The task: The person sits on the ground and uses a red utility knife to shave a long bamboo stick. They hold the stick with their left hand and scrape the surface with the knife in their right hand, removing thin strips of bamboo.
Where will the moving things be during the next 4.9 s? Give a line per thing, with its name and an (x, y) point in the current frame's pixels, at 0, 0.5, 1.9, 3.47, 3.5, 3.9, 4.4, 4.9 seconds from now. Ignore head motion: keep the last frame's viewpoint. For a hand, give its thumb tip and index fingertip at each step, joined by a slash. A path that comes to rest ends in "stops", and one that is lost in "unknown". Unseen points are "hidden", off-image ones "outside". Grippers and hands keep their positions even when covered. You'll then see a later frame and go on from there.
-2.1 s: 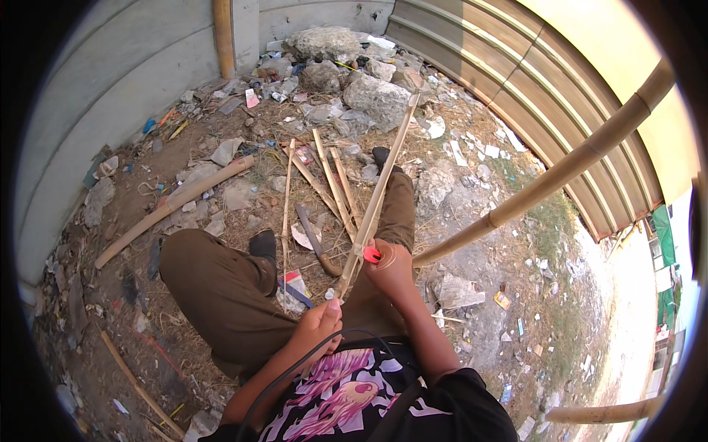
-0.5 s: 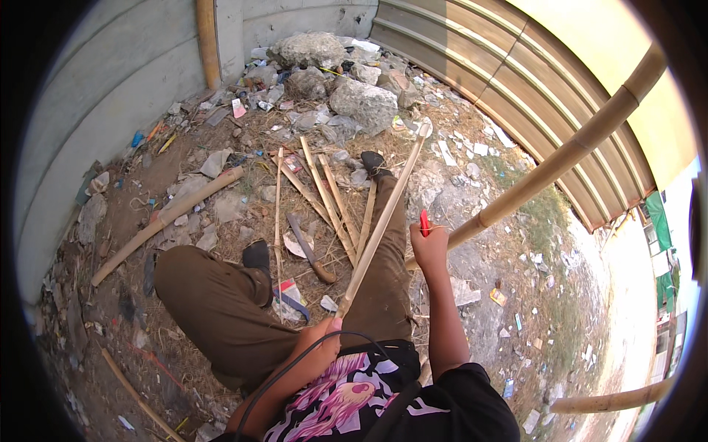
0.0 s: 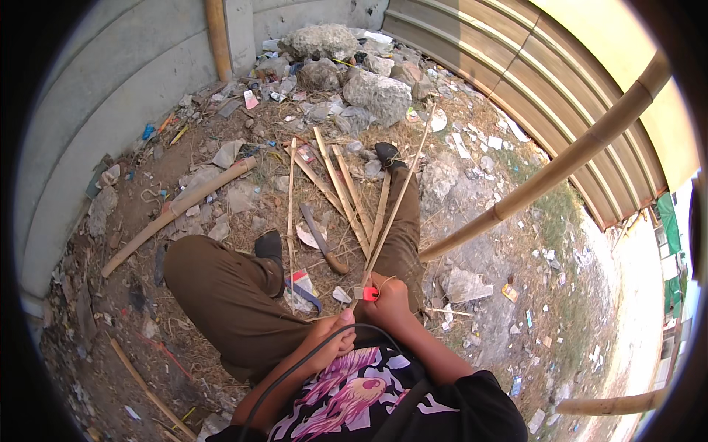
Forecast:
long bamboo stick: (391, 223) (408, 222) (379, 215) (399, 222) (400, 222) (397, 223) (398, 224) (384, 215)
red utility knife: (371, 294) (416, 238) (400, 195) (407, 252) (394, 268) (369, 300) (432, 216) (365, 304)
right hand: (363, 280)/(367, 288) (402, 240)/(402, 254) (391, 201)/(394, 208) (400, 258)/(405, 260) (391, 274)/(397, 272) (369, 304)/(375, 300) (419, 220)/(420, 234) (362, 306)/(368, 302)

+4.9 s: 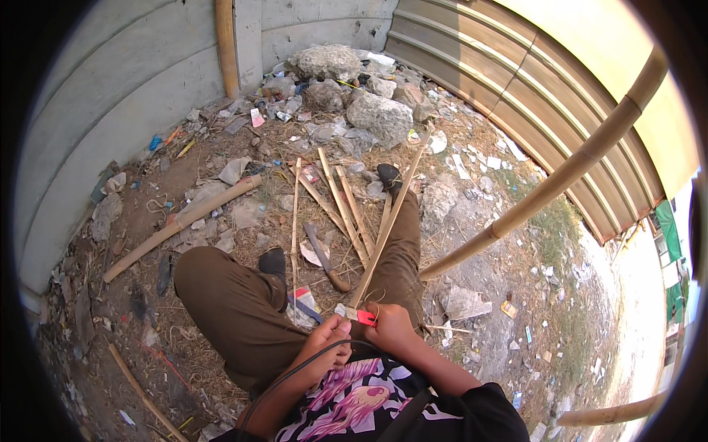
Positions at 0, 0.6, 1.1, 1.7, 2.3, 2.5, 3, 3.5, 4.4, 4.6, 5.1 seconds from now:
long bamboo stick: (386, 232) (400, 235) (385, 238) (389, 239) (391, 239) (411, 252) (389, 245) (381, 240) (387, 273) (355, 255) (366, 245)
red utility knife: (366, 318) (429, 233) (364, 309) (406, 269) (399, 250) (462, 205) (361, 328) (357, 319) (431, 270) (383, 286) (353, 328)
left hand: (349, 323)/(346, 335) (355, 328)/(353, 337) (349, 326)/(347, 335) (351, 329)/(347, 337) (352, 329)/(349, 338) (361, 339)/(354, 350) (350, 334)/(353, 335) (348, 325)/(351, 329) (336, 350)/(332, 362) (325, 347)/(321, 358) (335, 334)/(332, 345)
right hand: (364, 320)/(370, 316) (419, 237)/(422, 249) (362, 312)/(368, 311) (394, 271)/(400, 280) (392, 255)/(398, 259) (449, 209)/(448, 225) (358, 332)/(363, 326) (358, 320)/(365, 317) (399, 284)/(400, 291) (376, 287)/(383, 298) (347, 321)/(357, 323)

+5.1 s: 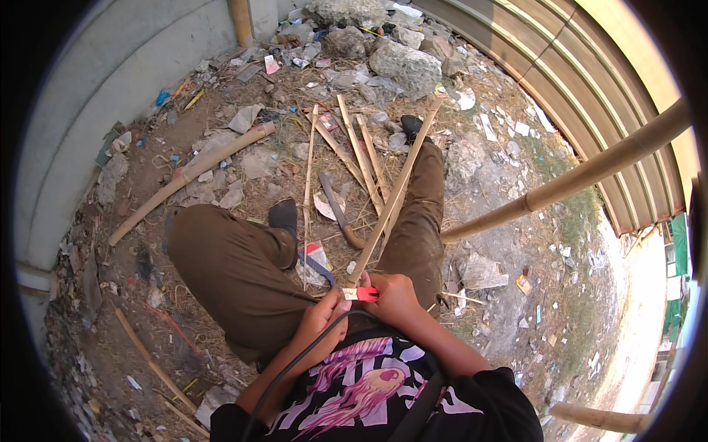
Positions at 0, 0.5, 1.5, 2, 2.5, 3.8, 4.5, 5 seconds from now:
long bamboo stick: (389, 204) (404, 219) (404, 220) (389, 208) (392, 206) (393, 214) (432, 229) (397, 221)
red utility knife: (367, 294) (468, 216) (435, 212) (370, 291) (394, 280) (398, 255) (487, 160) (403, 270)
left hand: (349, 303)/(345, 314) (356, 316)/(348, 326) (351, 318)/(345, 328) (346, 307)/(343, 318) (347, 309)/(343, 319) (351, 310)/(345, 318) (357, 322)/(347, 331) (356, 318)/(349, 323)
right hand: (362, 286)/(372, 289) (451, 214)/(449, 234) (429, 221)/(433, 234) (367, 304)/(379, 295) (377, 292)/(378, 287) (393, 265)/(399, 265) (474, 168)/(475, 176) (400, 270)/(408, 270)

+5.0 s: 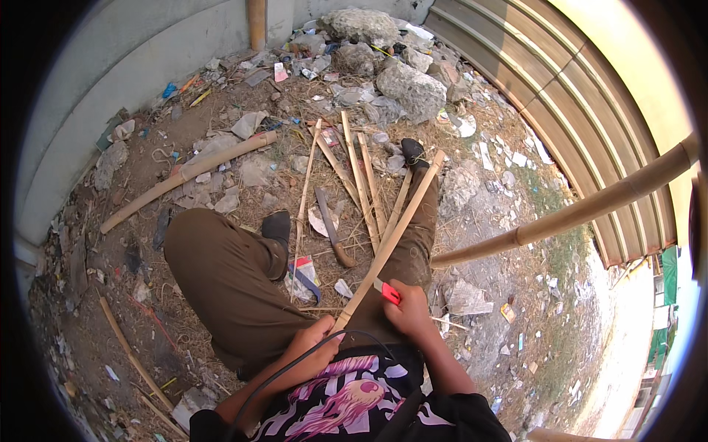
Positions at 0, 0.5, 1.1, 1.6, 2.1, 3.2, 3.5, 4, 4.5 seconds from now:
long bamboo stick: (388, 248) (386, 240) (372, 224) (374, 223) (370, 218) (384, 225) stops
red utility knife: (391, 294) (373, 283) (350, 308) (349, 316) (348, 308) (386, 246) (432, 208) (375, 288) (376, 277)
left hand: (341, 337)/(334, 341) (333, 337)/(330, 340) (323, 319)/(330, 327) (319, 318)/(320, 339) (321, 317)/(317, 340) (333, 332)/(325, 348) (335, 332)/(326, 349) (338, 332)/(334, 345) (339, 327)/(335, 342)
right hand: (388, 294)/(395, 294) (371, 291)/(376, 289) (349, 320)/(361, 312) (347, 326)/(360, 316) (348, 318)/(359, 312) (395, 232)/(396, 246) (426, 213)/(429, 224) (377, 269)/(384, 280) (374, 268)/(381, 271)

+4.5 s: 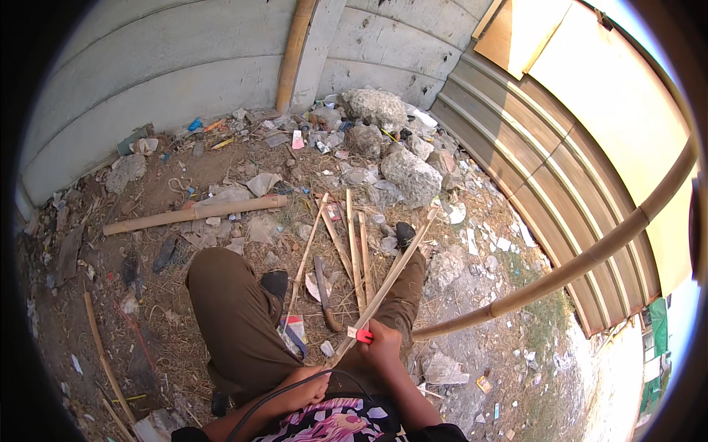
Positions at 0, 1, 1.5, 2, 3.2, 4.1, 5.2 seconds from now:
long bamboo stick: (383, 292) (375, 288) (369, 289) (353, 270) (377, 293) (379, 289) (388, 290)
red utility knife: (364, 336) (400, 270) (353, 345) (356, 301) (378, 314) (371, 327) (418, 296)
left hand: (328, 373)/(322, 386) (329, 373)/(327, 387) (326, 370)/(320, 385) (317, 360)/(315, 380) (326, 371)/(321, 389) stops
right hand: (364, 328)/(369, 332) (395, 272)/(397, 277) (356, 328)/(360, 339) (358, 284)/(363, 295) (374, 306)/(376, 316) (370, 312)/(375, 325) (405, 290)/(407, 306)

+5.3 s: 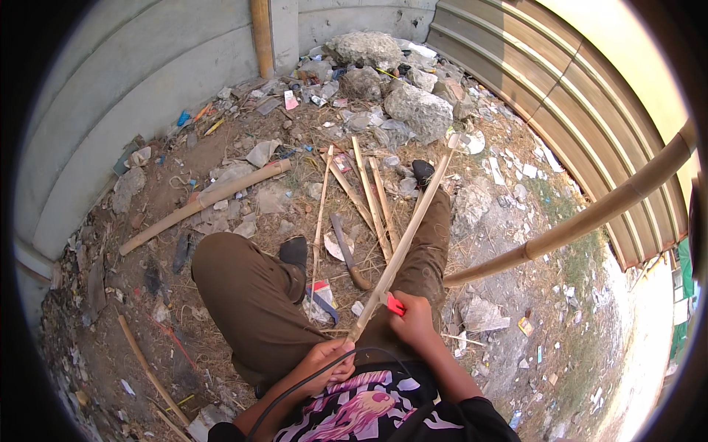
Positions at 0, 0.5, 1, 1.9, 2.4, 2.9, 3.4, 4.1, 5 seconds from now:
long bamboo stick: (400, 251) (393, 241) (389, 234) (399, 238) (382, 231) (389, 239) (380, 244) (393, 240) (399, 257)
red utility knife: (395, 305) (369, 327) (401, 244) (380, 308) (395, 224) (425, 175) (412, 187) (432, 223) (446, 193)
right hand: (389, 302)/(398, 307) (372, 310)/(381, 318) (404, 229)/(409, 244) (377, 294)/(384, 304) (398, 218)/(401, 222) (419, 177)/(422, 182) (403, 196)/(413, 210) (438, 215)/(428, 214) (454, 201)/(447, 208)

